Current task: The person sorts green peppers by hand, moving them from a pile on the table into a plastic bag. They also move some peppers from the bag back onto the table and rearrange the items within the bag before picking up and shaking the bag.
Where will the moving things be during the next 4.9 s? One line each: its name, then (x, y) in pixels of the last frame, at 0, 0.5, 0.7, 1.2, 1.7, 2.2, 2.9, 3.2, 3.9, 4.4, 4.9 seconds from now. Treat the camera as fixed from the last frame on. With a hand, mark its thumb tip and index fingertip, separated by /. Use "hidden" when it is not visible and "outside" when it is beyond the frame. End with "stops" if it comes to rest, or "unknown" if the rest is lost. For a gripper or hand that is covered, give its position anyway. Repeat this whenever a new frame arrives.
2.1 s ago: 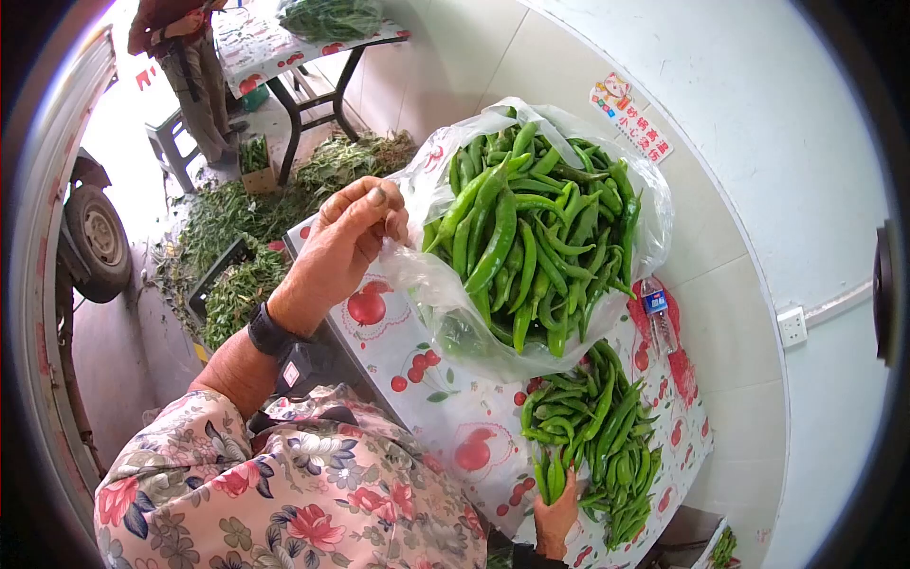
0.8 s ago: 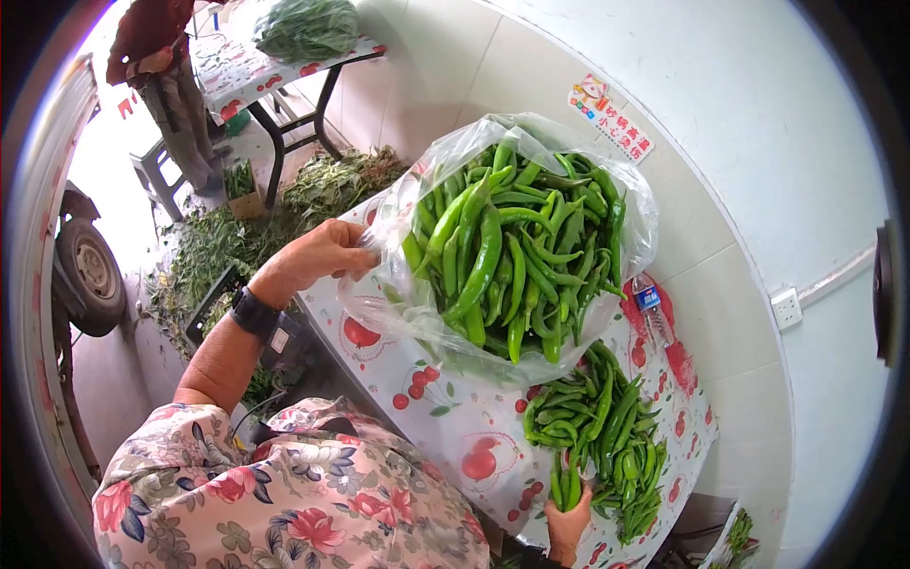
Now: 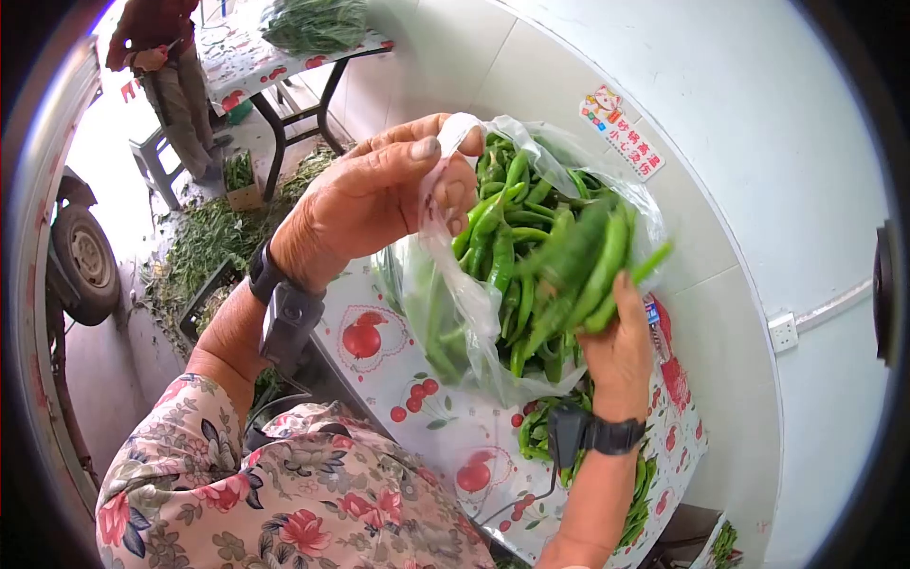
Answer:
clear plastic bag of green peppers: (512, 262) (513, 258) (523, 252) (524, 242) (515, 232) (496, 252) (520, 265) (522, 263) (530, 259) (530, 256) (510, 260)
small handful of green peppers: (586, 267) (511, 222) (533, 201) (541, 190) hidden hidden hidden hidden hidden hidden hidden
a few long green peppers: hidden hidden hidden hidden hidden hidden (595, 415) (604, 410) (660, 357) (539, 172) hidden
left hand: (434, 134)/(472, 145) (439, 138)/(485, 146) (481, 148)/(522, 155) (441, 140)/(474, 161) (414, 139)/(454, 159) (345, 168)/(414, 143) (415, 249)/(416, 256) (396, 234)/(430, 230) (456, 211)/(487, 159) (458, 239)/(485, 162) (440, 302)/(441, 217)
right hand: (618, 287)/(606, 265) (509, 278)/(529, 208) (486, 241)/(493, 179) (531, 191)/(523, 173) (591, 125)/(598, 101) (690, 282)/(692, 265) (579, 440)/(618, 417) (595, 438)/(626, 409) (657, 399)/(679, 349) (561, 195)/(554, 162) (635, 290)/(651, 265)

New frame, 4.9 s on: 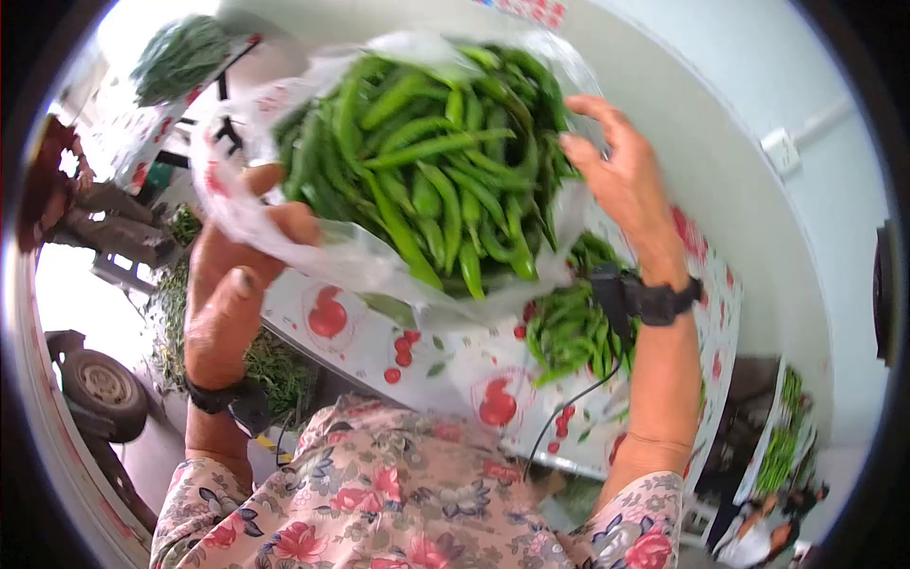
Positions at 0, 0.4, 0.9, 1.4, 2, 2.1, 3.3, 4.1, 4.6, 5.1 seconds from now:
double handful of green peppers: (569, 333) (569, 333) (589, 339) (591, 347) (654, 291) (669, 249) (483, 124) hidden hidden hidden
large bunch of green peppers: (677, 367) (677, 367) (677, 367) (677, 367) (677, 367) (677, 367) (677, 367) (677, 367) (664, 373) (635, 360)
left hand: (245, 276)/(271, 176) (474, 377)/(476, 369) (561, 343)/(565, 287) (584, 354)/(572, 311) (641, 304)/(631, 247) (662, 268)/(644, 195) (409, 103)/(436, 40) (618, 371)/(632, 352) (629, 382)/(626, 346) (621, 373)/(617, 321)
right hand: (566, 139)/(577, 103) (657, 395)/(657, 378) (597, 374)/(618, 352) (588, 367)/(612, 339) (647, 324)/(680, 279) (661, 284)/(695, 235) (571, 255)/(584, 217) (715, 400)/(712, 401) (694, 386)/(684, 377) (638, 371)/(628, 351)

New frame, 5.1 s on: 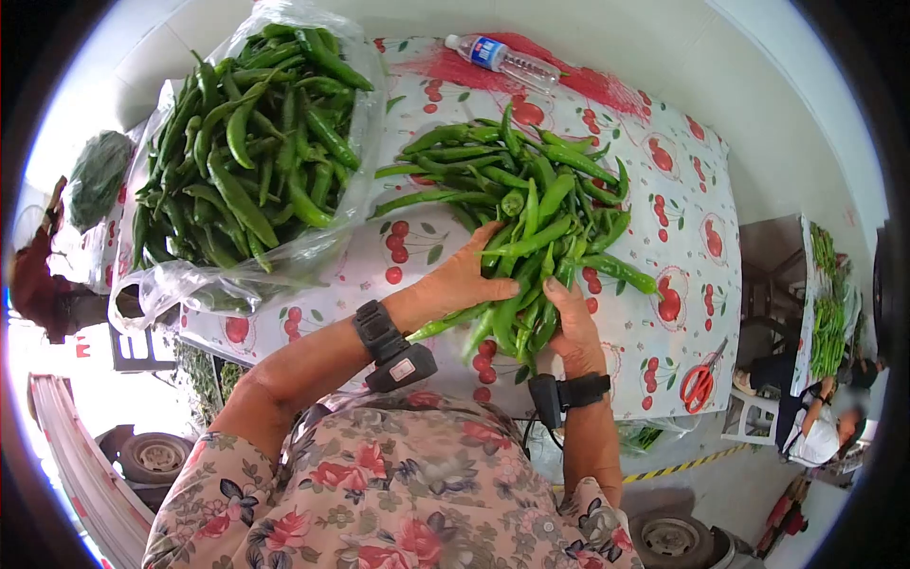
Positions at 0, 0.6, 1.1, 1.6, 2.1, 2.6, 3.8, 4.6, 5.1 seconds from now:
clear plastic bag of green peppers: (247, 162) (247, 162) (247, 162) (247, 162) (256, 168) (234, 158) (263, 164) (200, 157) (195, 154)
large bunch of green peppers: (535, 265) (453, 235) (155, 117) (172, 101) (182, 112) (162, 107) (169, 103) hidden hidden
left hand: (514, 288)/(502, 223) (470, 279)/(452, 187) (175, 166)/(159, 78) (166, 157)/(149, 102) (164, 104)/(174, 79) (120, 41)/(127, 39) (194, 104)/(182, 74) (239, 205)/(236, 129) (222, 103)/(235, 57)
right hand: (547, 277)/(542, 254) (497, 272)/(515, 217) (179, 137)/(220, 65) (185, 119)/(224, 53) (215, 107)/(257, 48) (187, 108)/(223, 43) (267, 11)/(278, 14) unknown

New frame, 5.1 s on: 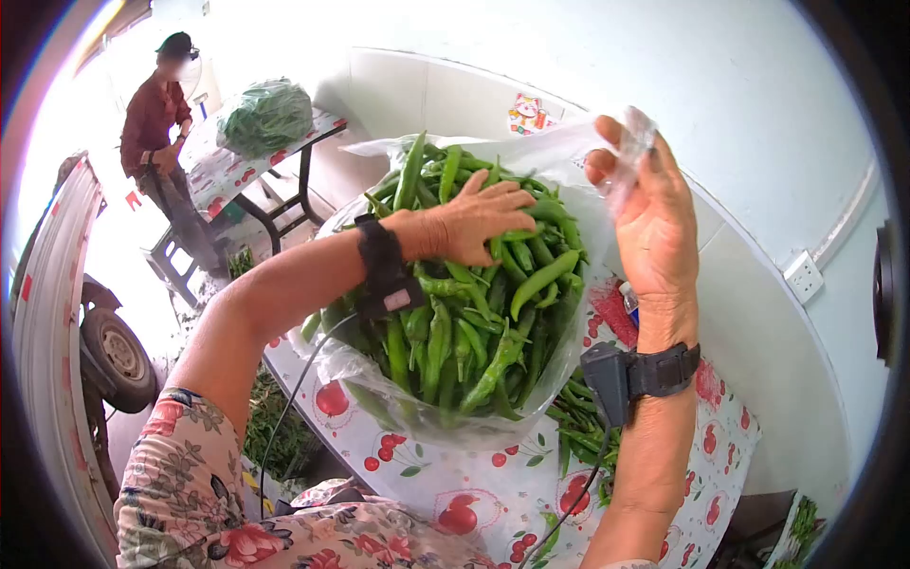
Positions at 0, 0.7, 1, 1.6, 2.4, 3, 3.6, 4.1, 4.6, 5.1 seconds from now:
bunch of green peppers: (583, 424) (583, 424) (583, 424) (583, 424) (583, 424) (660, 463) (650, 479) (650, 511) (636, 488) (485, 236)
left hand: (489, 250)/(529, 227) (370, 198)/(369, 198) (383, 183)/(381, 182) (372, 103)/(373, 89) (604, 454)/(626, 423) (601, 423)/(594, 385) (604, 485)/(608, 436) (618, 495)/(629, 430) (629, 479)/(666, 324) (475, 259)/(467, 184)
right hand: (656, 144)/(625, 112) (670, 160)/(642, 126) (679, 156)/(650, 126) (690, 156)/(667, 131) (692, 478)/(704, 475) (646, 484)/(655, 475) (610, 480)/(625, 457) (629, 490)/(658, 458) (645, 463)/(726, 377) (503, 270)/(547, 234)

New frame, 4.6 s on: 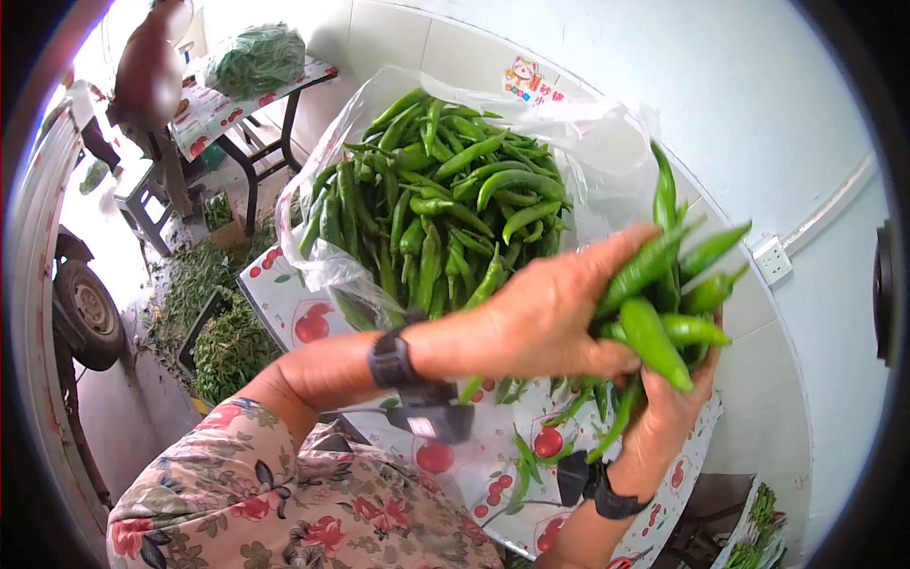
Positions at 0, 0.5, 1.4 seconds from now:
bunch of green peppers: (665, 304) (506, 170) (449, 153)
left hand: (630, 369)/(655, 225) (475, 182)/(473, 118) (444, 167)/(469, 124)
right hand: (644, 352)/(705, 294) (501, 194)/(541, 170) (622, 310)/(638, 291)

